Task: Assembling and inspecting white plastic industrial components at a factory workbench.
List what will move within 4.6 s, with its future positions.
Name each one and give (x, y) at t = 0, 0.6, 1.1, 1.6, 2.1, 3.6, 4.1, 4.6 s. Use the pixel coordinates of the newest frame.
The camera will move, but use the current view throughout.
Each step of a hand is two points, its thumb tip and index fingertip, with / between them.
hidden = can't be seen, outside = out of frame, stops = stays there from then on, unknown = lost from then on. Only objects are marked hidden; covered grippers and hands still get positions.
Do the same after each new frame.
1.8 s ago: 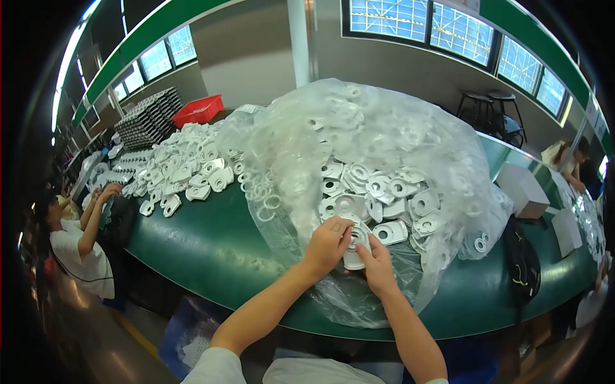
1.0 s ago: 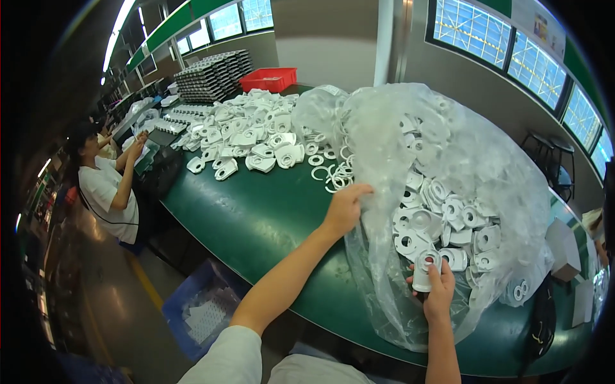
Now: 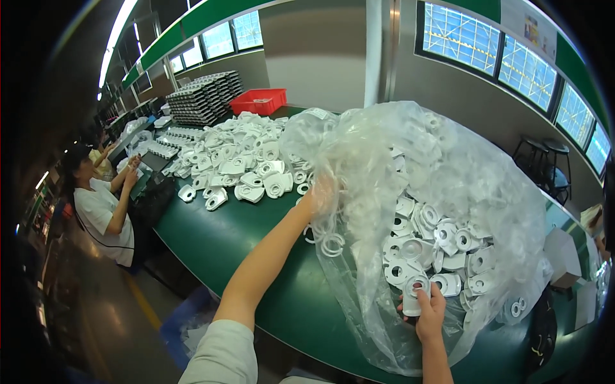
white plastic split ring: hidden hidden (285, 215) (416, 257) (407, 260) (417, 288) stops
bunch of white plastic rings: (322, 200) (288, 260) (291, 273) stops
left hand: (339, 194)/(339, 181) (295, 251)/(303, 233) (279, 215)/(282, 213) (407, 258)/(408, 253) (399, 268)/(403, 255) (403, 280)/(412, 276) (407, 281)/(410, 279) (407, 283)/(410, 282)

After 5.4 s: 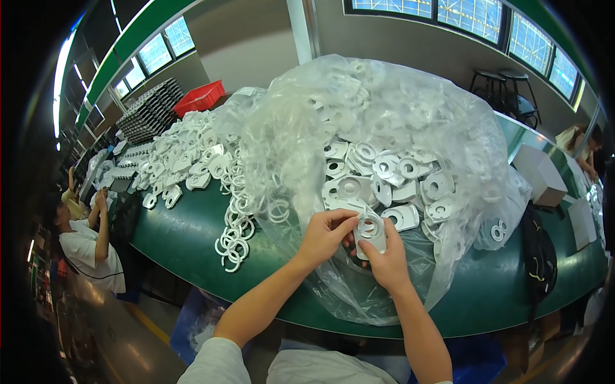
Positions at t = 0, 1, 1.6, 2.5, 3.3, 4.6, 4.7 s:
white plastic housing plate: (370, 235) (363, 246) (362, 252) (367, 242) (371, 241) hidden hidden
white plastic split ring: (369, 227) (364, 232) (359, 242) (367, 238) (369, 231) hidden hidden
left hand: (354, 220)/(359, 219) (357, 230)/(362, 219) (353, 235)/(358, 227) (360, 239)/(362, 232) (361, 230)/(370, 215) (334, 225)/(340, 212) (335, 224)/(341, 212)
right hand: (362, 240)/(365, 226) (370, 234)/(360, 237) (369, 236)/(357, 244) (370, 240)/(369, 245) (373, 242)/(364, 227) (366, 239)/(364, 233) (367, 239)/(367, 229)

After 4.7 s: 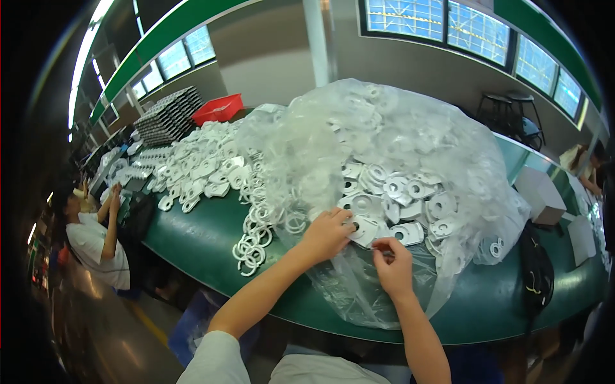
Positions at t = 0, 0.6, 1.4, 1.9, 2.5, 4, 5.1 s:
white plastic housing plate: (364, 231) (379, 233) (390, 242) (383, 237) (376, 244) (378, 242) (379, 240)
white plastic split ring: hidden hidden hidden hidden hidden (371, 207) (378, 233)
small white round insert: (497, 249) hidden hidden (387, 229) (374, 237) (378, 233) (379, 232)
left hand: (346, 238)/(351, 227) (459, 257)/(468, 254) (389, 239)/(395, 231) (366, 251)/(381, 234) (355, 268)/(365, 253) (357, 206)/(360, 200) (369, 232)/(368, 229)
right hand: (375, 252)/(375, 242) (370, 241)/(377, 231) (372, 239)/(374, 230) (380, 242)/(382, 234) (392, 238)/(388, 236) (387, 237)/(376, 235) (382, 243)/(378, 234)

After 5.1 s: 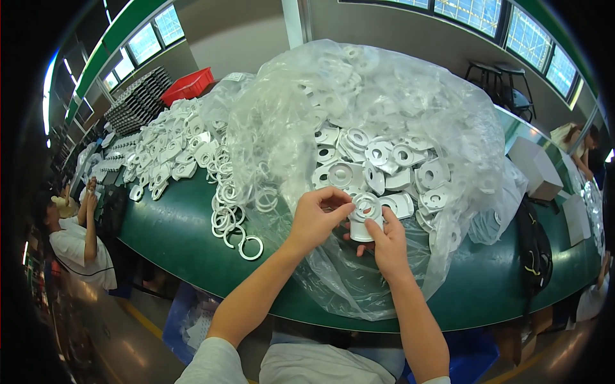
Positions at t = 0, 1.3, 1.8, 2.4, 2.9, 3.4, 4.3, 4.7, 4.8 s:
white plastic housing plate: (364, 218) (368, 218) (364, 220) (368, 223) (361, 231) (359, 239) (359, 232) (366, 225) (366, 225)
white plastic split ring: (363, 207) (368, 207) (363, 210) (367, 214) (362, 217) (357, 228) (369, 230) (364, 215) (364, 214)
small white round insert: (364, 208) (368, 208) (363, 211) (367, 216) (362, 223) (357, 230) (362, 220) (364, 216) (364, 215)
left hand: (353, 206)/(352, 202) (353, 206)/(350, 203) (349, 202)/(352, 204) (354, 207)/(356, 204) (352, 214)/(360, 207) (356, 217)/(356, 209) (359, 228)/(365, 217) (360, 221)/(367, 198) (355, 215)/(363, 198)
right hand: (369, 218)/(363, 208) (368, 218)/(365, 207) (362, 223)/(361, 212) (377, 213)/(363, 215) (368, 218)/(356, 223) (368, 218)/(359, 233) (370, 233)/(372, 224) (382, 212)/(368, 218) (378, 213)/(366, 217)

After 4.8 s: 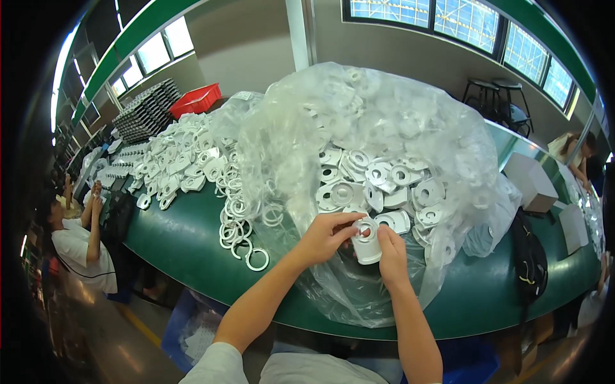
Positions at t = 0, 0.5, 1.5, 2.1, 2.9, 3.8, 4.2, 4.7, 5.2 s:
white plastic housing plate: (358, 219) (358, 219) (358, 219) (351, 221) (343, 225) (350, 220) (353, 235) (364, 242) (361, 239)
white plastic split ring: (257, 259) (257, 259) (257, 259) (257, 259) (257, 259) (257, 259) (257, 259) (244, 250) (230, 240)
small white round insert: hidden hidden hidden hidden hidden (446, 208) (351, 224) (364, 232) (361, 229)
left hand: (356, 232)/(364, 216) (353, 236)/(363, 212) (330, 196)/(328, 183) (427, 218)/(441, 207) (482, 207)/(483, 191) (449, 212)/(455, 201) (349, 222)/(352, 207) (314, 239)/(313, 225) (249, 241)/(249, 237)
right hand: (377, 230)/(366, 233) (370, 242)/(370, 226) (359, 241)/(353, 243) (357, 230)/(357, 221) (338, 229)/(338, 231) (349, 236)/(346, 235) (359, 238)/(355, 229) (366, 239)/(360, 231) (369, 232)/(359, 231)

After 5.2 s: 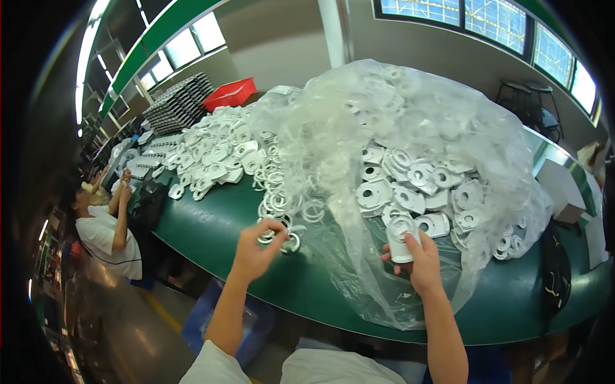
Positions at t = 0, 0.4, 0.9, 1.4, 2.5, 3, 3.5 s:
white plastic split ring: (268, 233) (369, 194) (372, 210) (389, 233) (394, 230) stops
small white round insert: (401, 228) (396, 229) (396, 230) (390, 235) (395, 231) stops
left hand: (288, 236)/(288, 231) (372, 179)/(376, 180) (378, 200)/(383, 196) (393, 220)/(393, 216) (391, 218)/(396, 212) stops
right hand: (408, 232)/(398, 230) (407, 231)/(392, 233) (411, 230)/(392, 233) (409, 231)/(387, 235) (399, 242)/(391, 229) (401, 238)/(395, 227) (406, 235)/(395, 226)

